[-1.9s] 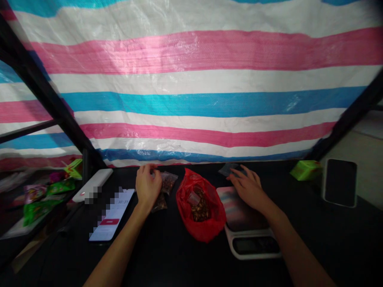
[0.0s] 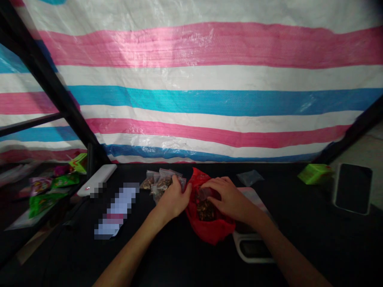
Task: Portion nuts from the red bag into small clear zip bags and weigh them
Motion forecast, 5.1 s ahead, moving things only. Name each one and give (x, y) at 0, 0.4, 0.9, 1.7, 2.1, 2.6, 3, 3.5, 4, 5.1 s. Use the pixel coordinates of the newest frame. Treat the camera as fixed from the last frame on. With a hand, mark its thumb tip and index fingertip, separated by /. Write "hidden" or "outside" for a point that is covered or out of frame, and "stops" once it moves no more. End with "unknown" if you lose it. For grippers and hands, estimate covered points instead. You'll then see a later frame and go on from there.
red plastic bag of nuts: (209, 212) (213, 207) (209, 206) (204, 201) (206, 199) (207, 199) (208, 199) (208, 204) stops
small clear scoop cup: (204, 194) (210, 197) (205, 190) (210, 197) (208, 197) (208, 197) (210, 193) (206, 183) (201, 187) (209, 189)
small clear zip bag: (183, 183) (182, 179) (190, 193) (186, 185) (185, 182) (185, 183) (186, 181) (192, 186) (195, 191) (188, 182)
left hand: (192, 185)/(184, 182) (197, 189)/(188, 177) (200, 207)/(193, 193) unknown
right hand: (210, 197)/(200, 192) (212, 203)/(207, 198) (207, 195)/(204, 186) (215, 201)/(209, 196) (210, 202)/(204, 194) (207, 201)/(204, 194) (210, 198)/(204, 191) (210, 190)/(206, 180) (206, 192)/(200, 183) (221, 195)/(206, 187)

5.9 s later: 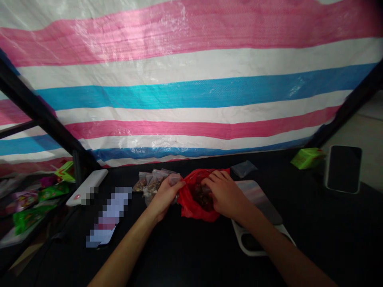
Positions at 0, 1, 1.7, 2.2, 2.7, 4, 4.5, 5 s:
red plastic bag of nuts: (199, 196) (202, 207) (202, 207) (203, 201) (203, 198) (205, 200) (205, 200) (200, 195)
small clear scoop cup: (205, 189) (195, 185) (200, 181) (208, 195) (205, 195) (194, 184) (198, 177) (203, 186)
small clear zip bag: (175, 180) (188, 190) (181, 187) (185, 193) (182, 188) (190, 192) (183, 186) (178, 193)
left hand: (188, 181)/(185, 184) (190, 190)/(191, 183) (187, 185)/(183, 183) (193, 204)/(188, 193) (192, 197)/(187, 187) (196, 191)/(195, 184) (191, 183)/(189, 178) (191, 195)/(184, 191)
right hand: (213, 195)/(203, 187) (201, 191)/(192, 183) (209, 183)/(195, 181) (219, 200)/(207, 197) (211, 202)/(201, 192) (201, 187)/(189, 178) (204, 181)/(197, 172) (210, 189)/(201, 184)

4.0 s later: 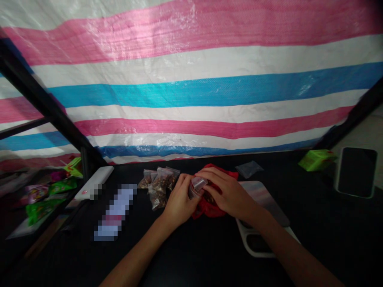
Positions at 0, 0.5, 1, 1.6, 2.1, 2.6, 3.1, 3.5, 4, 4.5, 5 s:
red plastic bag of nuts: (211, 199) (211, 199) (204, 194) (202, 192) (204, 195) (202, 199) (199, 195) (200, 197) (200, 196) (205, 202) (203, 195)
small clear scoop cup: (199, 183) (203, 175) (207, 185) (213, 182) (211, 187) (206, 189) (206, 187) (204, 189) (202, 188) (209, 189) (209, 197)
small clear zip bag: (194, 191) (187, 184) (183, 191) (172, 191) (174, 191) (177, 183) (178, 183) (179, 181) (178, 181) (188, 189) (181, 181)
left hand: (200, 189)/(199, 183) (195, 181)/(194, 177) (195, 194)/(188, 189) (183, 177)/(182, 180) (189, 183)/(187, 179) (189, 189)/(188, 183) (189, 193)/(186, 179) (185, 194)/(187, 176) (189, 192)/(188, 175) (196, 198)/(195, 180) (190, 185)/(185, 169)
right hand: (206, 186)/(194, 177) (209, 180)/(202, 170) (215, 188)/(206, 183) (221, 185)/(210, 180) (219, 191)/(210, 186) (211, 194)/(203, 185) (210, 193)/(202, 187) (208, 195)/(202, 187) (204, 195)/(200, 187) (217, 193)/(209, 188) (218, 201)/(207, 197)

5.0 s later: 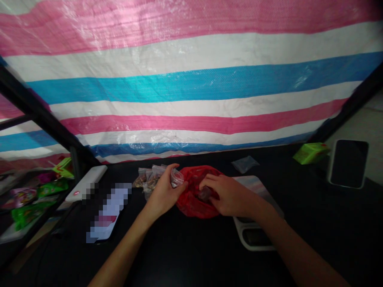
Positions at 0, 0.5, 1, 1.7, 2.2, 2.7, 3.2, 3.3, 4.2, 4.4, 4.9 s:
red plastic bag of nuts: (199, 192) (202, 184) (200, 182) (201, 182) (202, 183) stops
small clear scoop cup: (205, 194) (205, 181) (205, 187) (203, 189) (201, 180) (194, 185) (204, 171) (206, 175) (202, 187) (203, 188) (200, 183)
small clear zip bag: (177, 179) (184, 185) (179, 188) (180, 191) (179, 182) (192, 193) (180, 186) (181, 185) (187, 191) (187, 193) (182, 187)
left hand: (186, 182)/(181, 166) (189, 183)/(182, 178) (191, 191)/(180, 180) (190, 190)/(187, 181) (187, 186)/(181, 171) (199, 194)/(194, 176) (188, 185)/(180, 170) (187, 184)/(178, 169) (194, 193)/(184, 169) (194, 191)/(184, 170) (189, 189)/(185, 171)
right hand: (214, 197)/(203, 193) (211, 186)/(205, 178) (212, 192)/(204, 186) (209, 196)/(201, 189) (206, 188)/(200, 180) (203, 187)/(187, 182) (211, 176)/(201, 168) (213, 178)/(203, 172) (208, 189)/(199, 185) (207, 191)/(199, 186) (206, 189)/(201, 183)

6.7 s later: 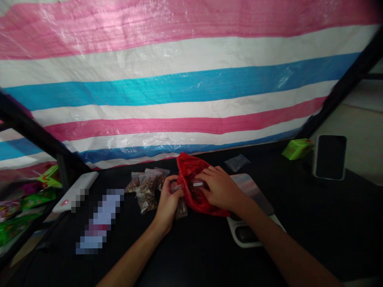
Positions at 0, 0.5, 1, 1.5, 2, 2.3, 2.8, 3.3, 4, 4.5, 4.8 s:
red plastic bag of nuts: (197, 185) (196, 184) (191, 178) (191, 178) (191, 178) (189, 179) (194, 187) (198, 189) stops
small clear scoop cup: (197, 184) (197, 185) (196, 181) (185, 187) (196, 175) (197, 184) (194, 187) (195, 179) (193, 171) (194, 177) (195, 181)
small clear zip bag: (178, 197) (177, 197) (176, 191) (186, 194) (181, 192) (180, 192) (175, 195) (173, 188) (181, 188) (179, 192) (200, 181)
left hand: (185, 193)/(179, 177) (181, 190)/(178, 177) (181, 188)/(174, 174) (187, 198)/(183, 178) (185, 195)/(177, 177) (185, 192)/(175, 177) (179, 188)/(171, 176) (178, 188)/(171, 174) (187, 190)/(178, 174) (185, 191)/(178, 180) (189, 195)/(180, 177)
right hand: (202, 187)/(196, 181) (202, 190)/(194, 184) (202, 185)/(196, 178) (194, 186)/(181, 186) (204, 179)/(192, 172) (204, 187)/(193, 181) (199, 193)/(193, 187) (202, 184)/(194, 175) (202, 176)/(189, 169) (188, 195)/(184, 192) (211, 168)/(210, 166)

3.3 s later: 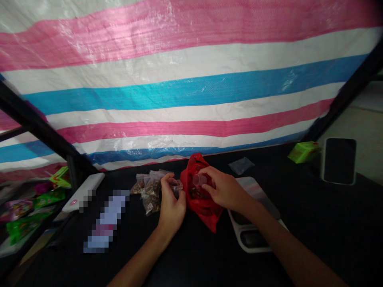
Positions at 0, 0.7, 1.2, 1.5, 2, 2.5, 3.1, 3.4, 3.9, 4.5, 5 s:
small clear scoop cup: (199, 181) (197, 174) (199, 180) (199, 183) (201, 189) stops
small clear zip bag: (177, 190) (185, 190) (184, 194) (205, 183) (247, 194) (247, 194) (245, 186) (239, 183) (207, 186) (208, 185) (237, 183)
left hand: (182, 190)/(175, 176) (191, 193)/(183, 176) (189, 193)/(182, 182) (194, 197)/(184, 179) (195, 195)/(199, 198) (191, 192)/(196, 193) (187, 190)/(192, 191) stops
right hand: (206, 186)/(198, 177) (206, 179)/(193, 171) (192, 198)/(188, 194) (216, 171)/(215, 169) (238, 173)/(228, 172) (244, 164)/(236, 164) (241, 193)/(236, 172) (239, 189)/(229, 174) (211, 189)/(200, 174) (211, 186)/(198, 174) (227, 189)/(219, 179)

